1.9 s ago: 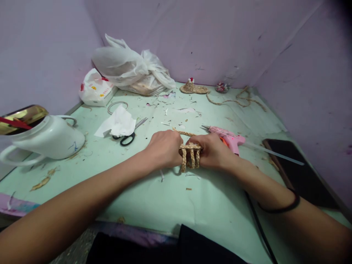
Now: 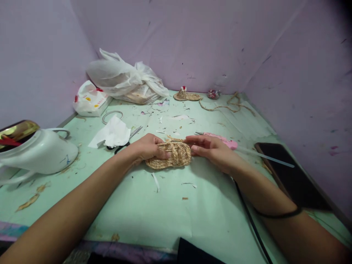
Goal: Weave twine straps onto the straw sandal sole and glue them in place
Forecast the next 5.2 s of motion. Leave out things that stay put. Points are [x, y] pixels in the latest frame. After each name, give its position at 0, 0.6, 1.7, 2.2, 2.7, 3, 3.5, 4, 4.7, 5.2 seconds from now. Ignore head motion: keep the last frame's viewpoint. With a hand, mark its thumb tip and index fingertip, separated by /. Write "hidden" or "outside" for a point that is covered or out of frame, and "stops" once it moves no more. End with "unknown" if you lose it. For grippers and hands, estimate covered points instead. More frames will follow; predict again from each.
woven straw sandal with twine straps: [169, 155] [172, 152] [172, 152] [175, 153] [181, 149] [186, 154] [185, 162] [187, 157] [185, 160] [178, 153]
left hand: [172, 158]/[168, 154] [169, 167]/[167, 150] [167, 155]/[169, 149] [173, 156]/[173, 151] [176, 152]/[172, 150] [174, 157]/[176, 149] [176, 147]/[174, 151] [185, 159]/[178, 131] [180, 153]/[176, 134] [182, 154]/[180, 144]
right hand: [192, 147]/[186, 140] [202, 147]/[196, 140] [193, 152]/[191, 128] [193, 150]/[193, 142] [193, 151]/[191, 133] [189, 156]/[188, 133] [187, 162]/[182, 140] [190, 157]/[189, 139] [185, 159]/[187, 143] [196, 146]/[186, 140]

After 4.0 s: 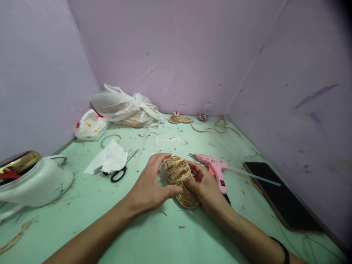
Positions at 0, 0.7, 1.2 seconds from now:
woven straw sandal with twine straps: [181, 182] [180, 185] [172, 178]
left hand: [180, 184]/[173, 157] [174, 178]/[171, 160] [176, 180]/[175, 168]
right hand: [185, 182]/[183, 163] [180, 183]/[182, 166] [188, 173]/[180, 165]

